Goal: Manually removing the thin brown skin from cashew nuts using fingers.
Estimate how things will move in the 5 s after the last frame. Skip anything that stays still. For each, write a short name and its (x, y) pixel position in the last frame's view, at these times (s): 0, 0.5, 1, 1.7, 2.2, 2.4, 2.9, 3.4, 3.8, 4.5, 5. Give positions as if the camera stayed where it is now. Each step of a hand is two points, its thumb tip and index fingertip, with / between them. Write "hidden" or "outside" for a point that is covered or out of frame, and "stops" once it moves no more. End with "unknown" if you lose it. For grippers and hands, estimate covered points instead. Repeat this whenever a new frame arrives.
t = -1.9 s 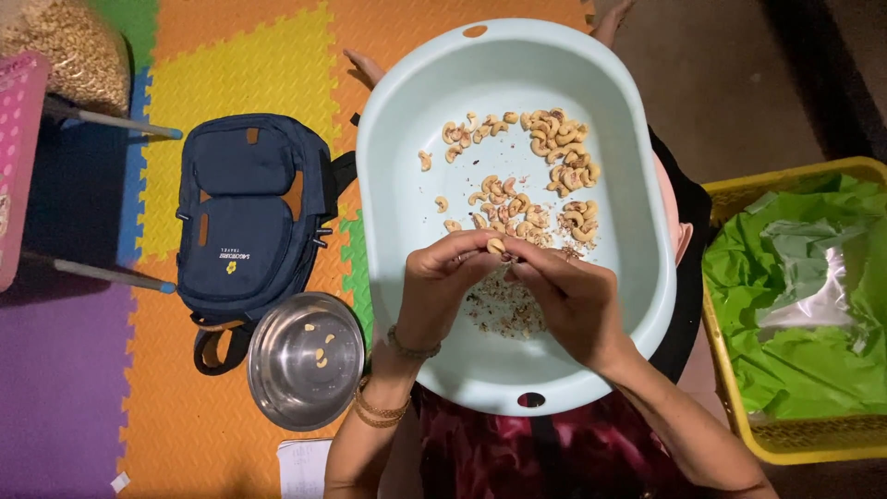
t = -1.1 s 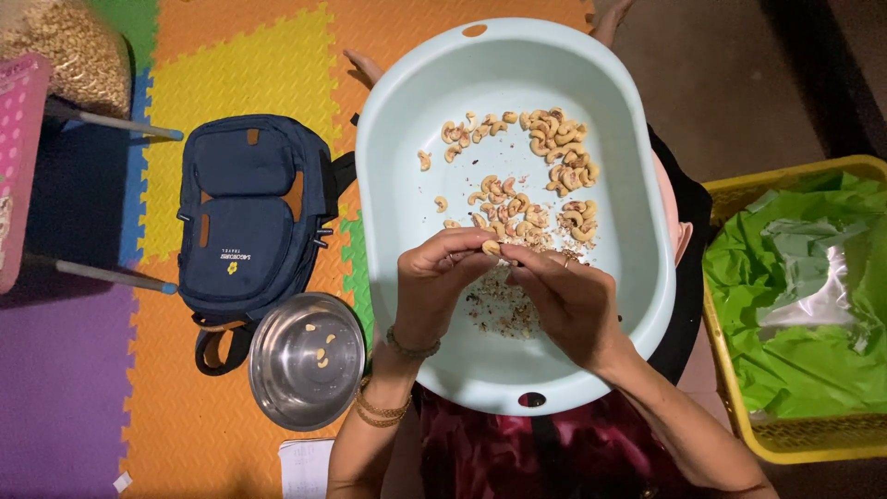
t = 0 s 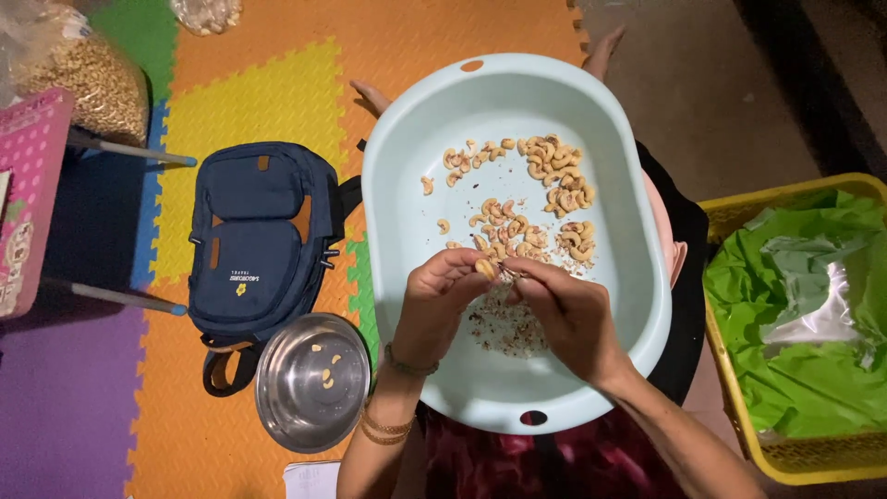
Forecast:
small black-handled peeling knife: (518, 277) (511, 280) (514, 281) (514, 283) (517, 281) (518, 283) (547, 298) (548, 301) (549, 300) (545, 287) (555, 283)
cashew nut: (485, 268) (484, 267) (485, 268) (485, 266) (482, 267) (483, 267) (482, 267) (483, 269) (485, 266) (494, 272) (511, 275)
left hand: (486, 275)/(484, 256) (484, 277)/(481, 254) (486, 278)/(484, 253) (487, 277)/(485, 252) (485, 278)/(477, 259) (487, 279)/(479, 260) (485, 278)/(476, 262) (486, 279)/(478, 264) (486, 278)/(477, 264) (492, 282)/(489, 262) (512, 288)/(512, 269)
right hand: (524, 278)/(503, 265) (520, 286)/(498, 275) (520, 285)/(498, 274) (517, 288)/(496, 270) (519, 283)/(503, 268) (511, 286)/(498, 273) (511, 285)/(498, 272) (511, 287)/(499, 274) (510, 282)/(496, 271) (510, 286)/(512, 262) (523, 277)/(521, 276)

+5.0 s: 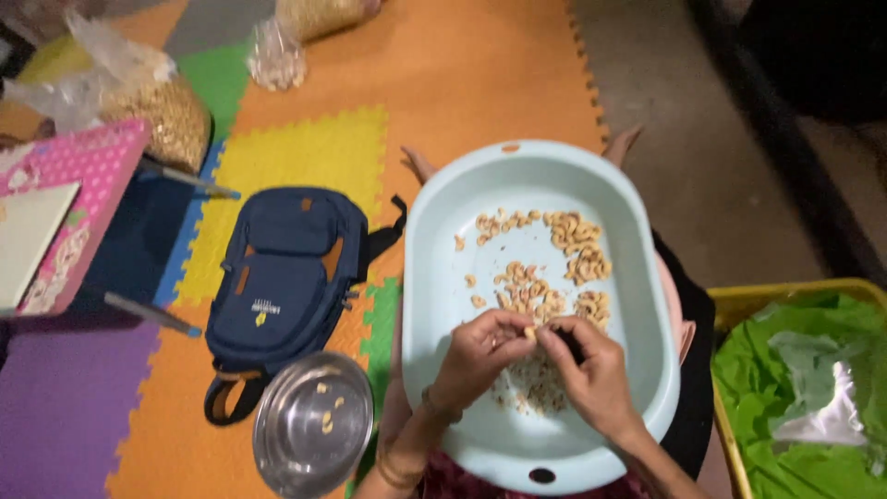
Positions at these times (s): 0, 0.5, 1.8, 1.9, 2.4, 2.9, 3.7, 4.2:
small black-handled peeling knife: (571, 345) (568, 348) (528, 340) stops
cashew nut: (531, 333) (532, 342) (504, 322) stops
left hand: (532, 344)/(532, 328) (532, 351)/(534, 339) (503, 332)/(505, 310) (502, 333)/(504, 311) (500, 332)/(504, 312) (504, 334)/(507, 313) (509, 340)/(505, 321) (508, 340)/(506, 318)
right hand: (542, 336)/(540, 336) (540, 344)/(540, 339) (531, 348)/(515, 332) (531, 348)/(515, 332) (530, 349)/(516, 334) (528, 348)/(514, 339) (527, 349)/(513, 341) (526, 348)/(507, 339)

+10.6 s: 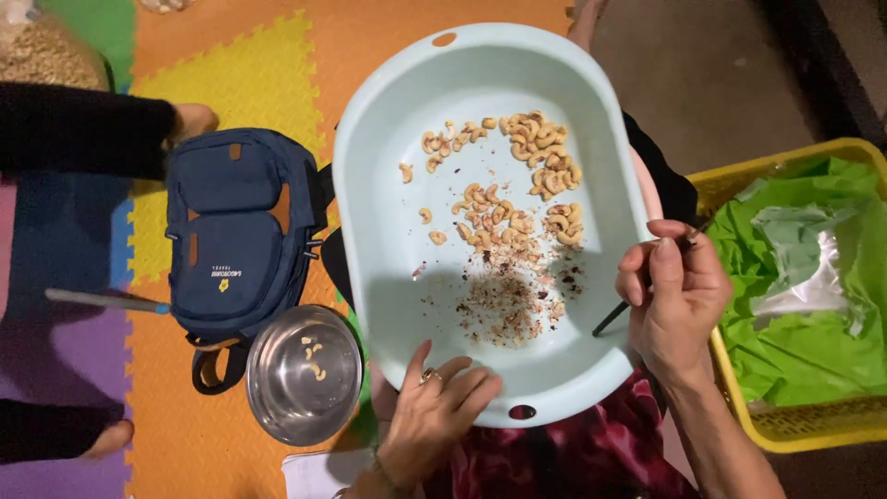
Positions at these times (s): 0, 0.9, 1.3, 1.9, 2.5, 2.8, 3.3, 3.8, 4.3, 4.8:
small black-handled peeling knife: (631, 298) (619, 298) (620, 283) (509, 270) (519, 286) (521, 284) (528, 288) (525, 286) (528, 281) (524, 290)
cashew nut: hidden hidden (539, 222) (459, 268) (451, 266) (454, 266) (456, 268) stops
left hand: (479, 382)/(495, 380) (574, 244)/(575, 245) (533, 225)/(544, 206) (456, 289)/(462, 251) (448, 292)/(453, 252) (454, 294)/(455, 255) (462, 297)/(456, 264) stops
right hand: (664, 244)/(653, 234) (662, 232)/(652, 216) (623, 227)/(622, 210) (484, 270)/(472, 244) (484, 285)/(466, 270) (482, 287)/(470, 273) (490, 283)/(478, 272) (487, 285)/(475, 271) (489, 263)/(476, 256) (486, 289)/(470, 280)

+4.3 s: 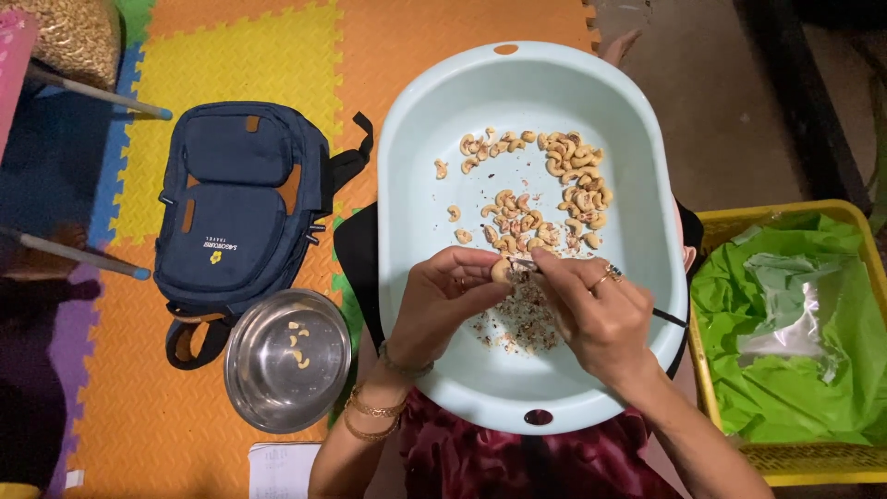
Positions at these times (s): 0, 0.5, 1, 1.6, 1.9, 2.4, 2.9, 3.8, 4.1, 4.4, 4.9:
cashew nut: (500, 270) (503, 270) (511, 276) (515, 268) (520, 268) (528, 272) (513, 279) (518, 264) (510, 254) stops
left hand: (508, 294)/(502, 262) (501, 297)/(503, 262) (511, 297)/(516, 262) (517, 290)/(516, 254) (522, 284)/(516, 256) (530, 278)/(529, 260) (513, 300)/(523, 257) (510, 279)/(522, 247) (503, 267)/(514, 236) stops
right hand: (542, 264)/(530, 255) (534, 289)/(520, 278) (537, 290)/(528, 280) (542, 284)/(540, 268) (530, 277)/(524, 259) (546, 271)/(537, 256) (535, 279)/(521, 267) (534, 285)/(526, 260) (547, 289)/(532, 266) (540, 287)/(528, 269) (543, 293)/(529, 275)

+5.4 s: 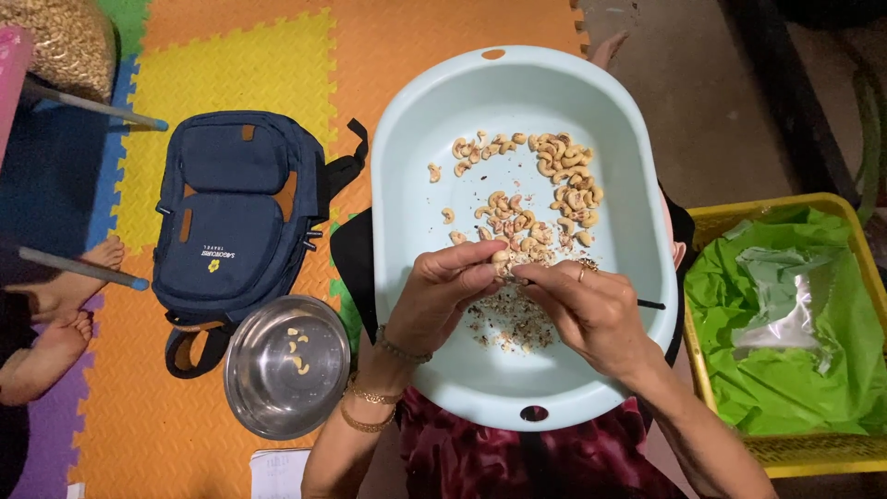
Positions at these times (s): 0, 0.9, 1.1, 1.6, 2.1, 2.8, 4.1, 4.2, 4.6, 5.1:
small black-handled peeling knife: (571, 288) (561, 282) (565, 284) (574, 273) (562, 282) (589, 292) (579, 284) (576, 285) (582, 287) (585, 288)
cashew nut: (500, 258) (504, 257) (508, 267) (518, 273) (513, 279) (507, 276) (502, 252) (503, 256) (501, 261) (497, 262)
left hand: (490, 270)/(500, 242) (498, 268)/(505, 242) (500, 272)/(508, 249) (515, 284)/(516, 264) (519, 307)/(516, 263) (511, 301)/(504, 253) (494, 260)/(495, 248) (502, 264)/(498, 249) (499, 270)/(498, 256) (493, 266)/(493, 254)
right hand: (529, 287)/(516, 271) (523, 284)/(519, 261) (525, 280)/(517, 266) (535, 270)/(527, 258) (550, 282)/(531, 262) (534, 287)/(524, 274) (545, 271)/(530, 248) (541, 275)/(527, 252) (536, 269)/(524, 253) (537, 266)/(526, 261)

